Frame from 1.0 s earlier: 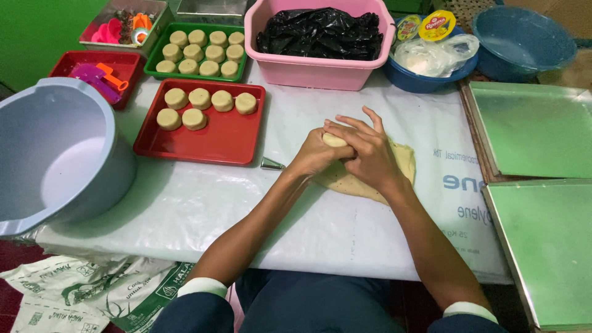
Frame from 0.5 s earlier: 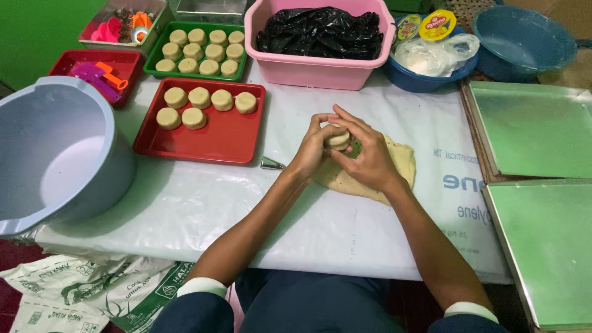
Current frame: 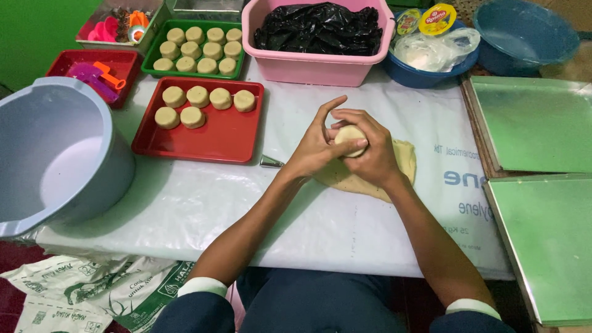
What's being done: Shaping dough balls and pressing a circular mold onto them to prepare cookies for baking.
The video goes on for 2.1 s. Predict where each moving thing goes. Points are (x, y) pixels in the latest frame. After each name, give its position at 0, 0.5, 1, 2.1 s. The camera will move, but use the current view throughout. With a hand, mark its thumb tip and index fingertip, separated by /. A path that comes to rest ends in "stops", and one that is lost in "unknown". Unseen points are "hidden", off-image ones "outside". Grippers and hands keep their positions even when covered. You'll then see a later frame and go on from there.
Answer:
round pale dough piece: (351, 141) (354, 144) (354, 141) (342, 127)
left hand: (359, 144)/(342, 95) (354, 136)/(339, 99) (361, 147)/(345, 102) (347, 128)/(335, 99)
right hand: (332, 145)/(335, 117) (331, 149)/(332, 119) (334, 146)/(342, 126) (329, 145)/(343, 93)

